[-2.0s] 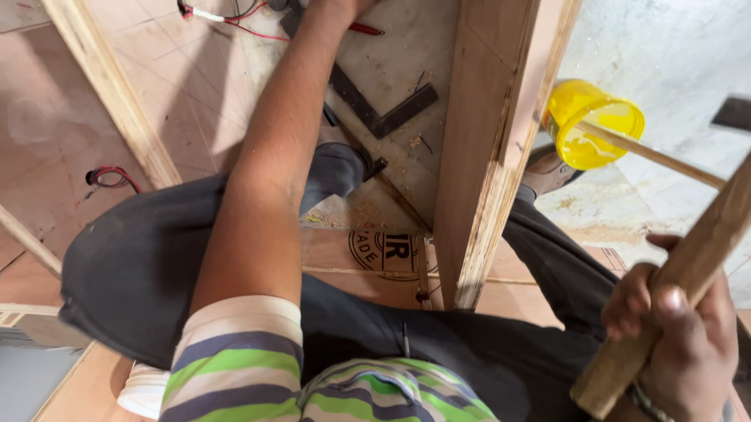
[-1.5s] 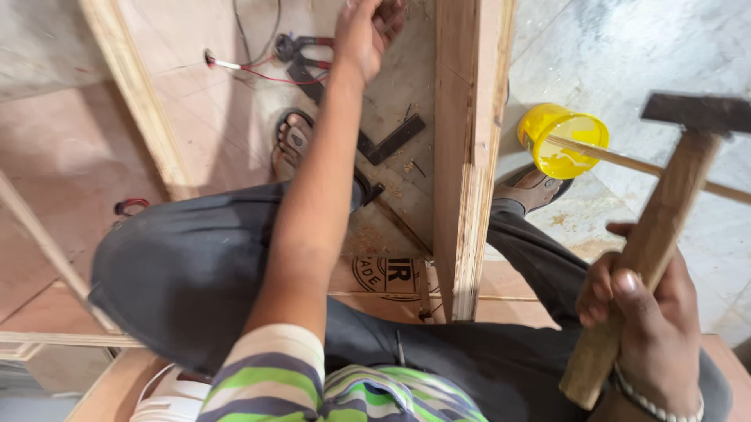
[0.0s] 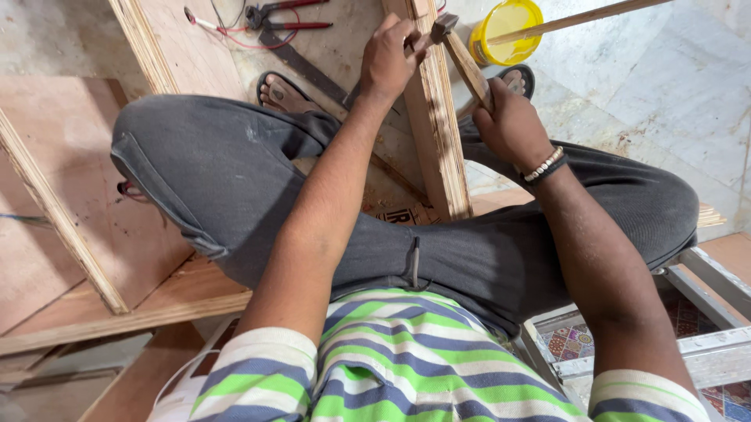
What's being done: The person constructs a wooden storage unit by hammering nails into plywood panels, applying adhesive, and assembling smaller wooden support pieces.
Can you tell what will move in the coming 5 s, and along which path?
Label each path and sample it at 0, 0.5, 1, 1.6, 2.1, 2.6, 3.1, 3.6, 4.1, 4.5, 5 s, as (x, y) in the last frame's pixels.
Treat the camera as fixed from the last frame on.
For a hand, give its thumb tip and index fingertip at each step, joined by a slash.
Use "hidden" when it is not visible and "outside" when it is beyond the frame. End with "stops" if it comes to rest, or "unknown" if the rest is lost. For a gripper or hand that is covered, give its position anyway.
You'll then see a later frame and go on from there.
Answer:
wooden-handled hammer: (472, 76) (526, 65) (502, 60) (502, 52) (534, 58) (578, 162) (521, 141) (456, 165) (491, 143) (522, 185) (506, 175)
small wooden block: (422, 41) (430, 37) (430, 28) (431, 29) (443, 149) stops
small metal nail: hidden hidden hidden hidden hidden hidden hidden hidden hidden (55, 239) (438, 87)
left hand: (428, 51)/(413, 40) (429, 44)/(419, 47) (413, 30)/(411, 50) (431, 47)/(413, 32) (382, 11)/(351, 4) (143, 151)/(146, 152) (261, 177)/(257, 174) (262, 179)/(259, 182) (171, 213)/(173, 209) (32, 231)/(35, 234) (438, 88)/(437, 82)
right hand: (481, 106)/(489, 90) (511, 81)/(513, 68) (493, 87)/(502, 72) (495, 79)/(506, 70) (517, 76)/(516, 57) (579, 127)/(576, 105) (516, 77)/(523, 104) (425, 106)/(433, 90) (473, 164)/(469, 141) (505, 182)/(502, 168) (488, 177)/(488, 161)

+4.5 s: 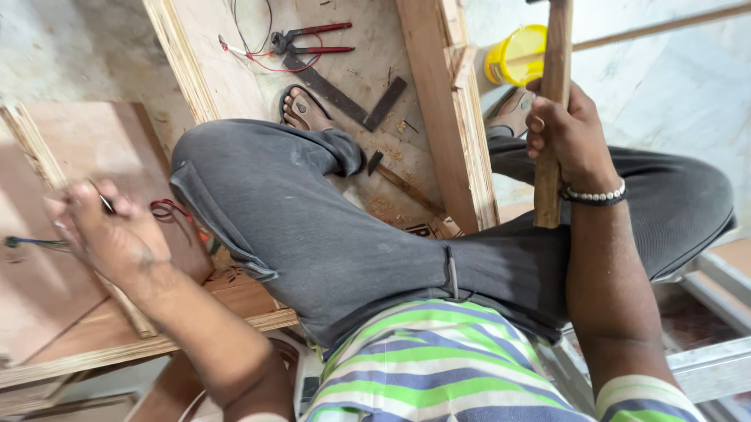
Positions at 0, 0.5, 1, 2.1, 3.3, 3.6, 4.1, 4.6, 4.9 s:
wooden-handled hammer: (555, 100) (536, 98) (544, 83) (526, 89) (490, 93) (487, 100) (505, 88) (487, 104) (485, 108)
small wooden block: (462, 67) (462, 67) (459, 51) (458, 42) (446, 49) (447, 54) (446, 46) (447, 56) (446, 60)
small metal nail: (107, 204) (451, 33) hidden hidden hidden hidden hidden hidden hidden
left hand: (87, 192)/(89, 199) (451, 34)/(449, 29) (445, 39)/(445, 31) (448, 35)/(445, 31) (441, 40)/(439, 37) (437, 37)/(436, 38) (437, 43)/(434, 39) (438, 49)/(438, 43) (438, 53)/(436, 46)
right hand: (536, 100)/(530, 90) (517, 102)/(513, 90) (517, 122)/(522, 92) (510, 121)/(506, 101) (502, 152)/(507, 106) (501, 156)/(502, 112) (504, 149)/(511, 107) (497, 154)/(499, 117) (496, 155)/(491, 127)

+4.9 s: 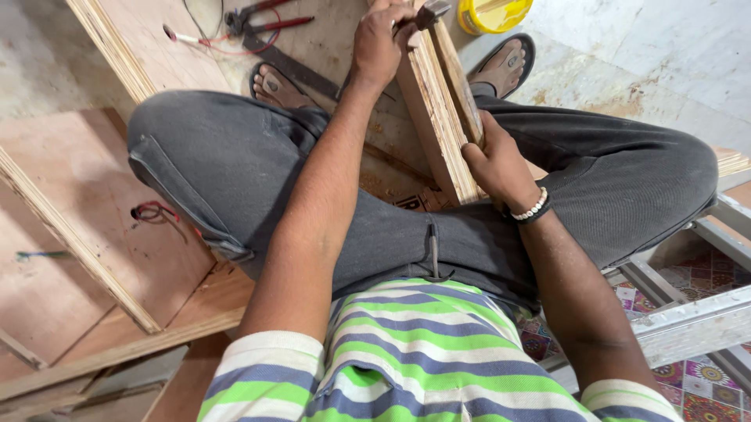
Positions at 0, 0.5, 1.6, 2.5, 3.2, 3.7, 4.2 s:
wooden-handled hammer: (460, 89) (497, 79) outside outside (476, 44) (469, 47) (475, 100)
small wooden block: (413, 36) (421, 27) (393, 38) (450, 7) (456, 82) (448, 110) (479, 142)
small metal nail: hidden hidden (391, 47) outside (461, 75) hidden hidden
left hand: (414, 21)/(412, 13) (407, 25)/(411, 14) (386, 31)/(404, 43) (474, 34)/(419, 3) (477, 104)/(442, 60) (464, 128)/(434, 95) (490, 156)/(466, 134)
right hand: (468, 143)/(466, 111) (484, 126)/(481, 87) (453, 42)/(463, 10) (465, 9)/outside (463, 77)/(460, 53) (450, 74)/(454, 53) (489, 135)/(483, 115)

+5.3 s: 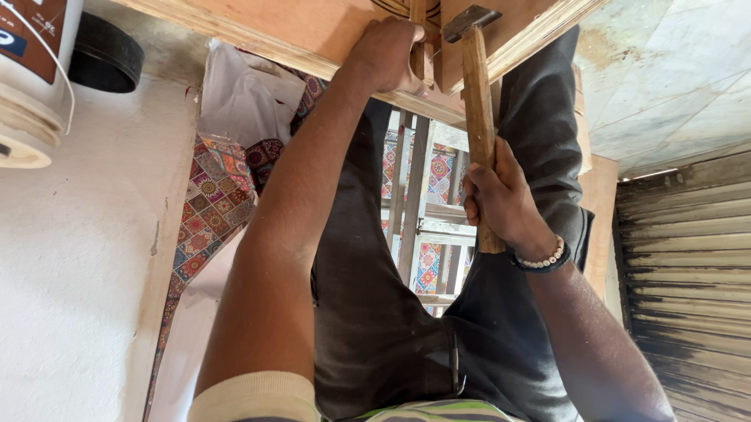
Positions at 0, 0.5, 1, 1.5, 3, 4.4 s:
wooden-handled hammer: (480, 127) (548, 112) (459, 140) (531, 127) (486, 117) (497, 121)
right hand: (474, 166)/(469, 143) (509, 165)/(514, 134) (477, 168)/(480, 142) (490, 164)/(498, 144) (483, 163)/(480, 145) (491, 157)/(482, 154)

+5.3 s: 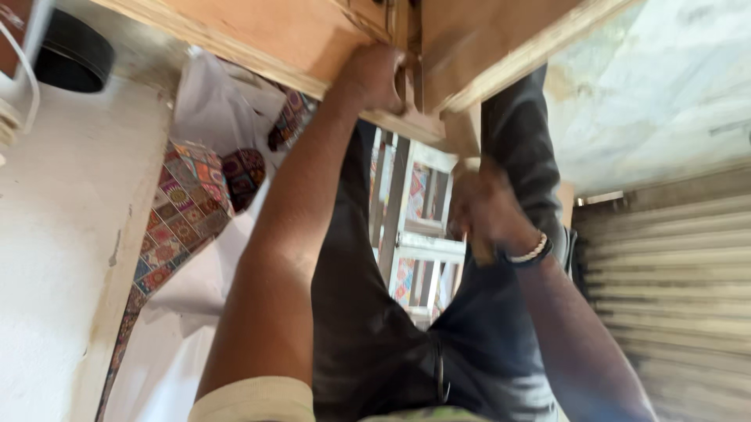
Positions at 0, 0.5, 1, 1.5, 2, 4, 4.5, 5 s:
wooden-handled hammer: (472, 147) (486, 130) (493, 143) (468, 146) (460, 146) outside outside outside
small wooden block: (407, 87) (402, 101) (392, 95) (397, 96) outside stops
left hand: (399, 115)/(394, 76) (395, 128)/(393, 84) (396, 120)/(378, 90) (408, 109)/(396, 101) (408, 110)/(393, 84) unknown
right hand: (473, 176)/(467, 179) (455, 187)/(455, 193) (491, 180)/(484, 179) (467, 182)/(462, 181) (456, 178)/(450, 178) outside unknown

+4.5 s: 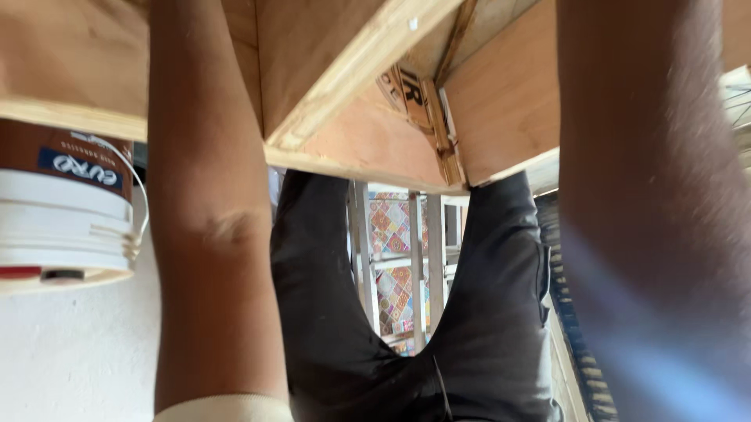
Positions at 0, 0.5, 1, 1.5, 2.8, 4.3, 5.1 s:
wooden-handled hammer: (646, 99) (609, 165) (588, 203) (574, 187) (604, 168) (511, 215) (491, 197)

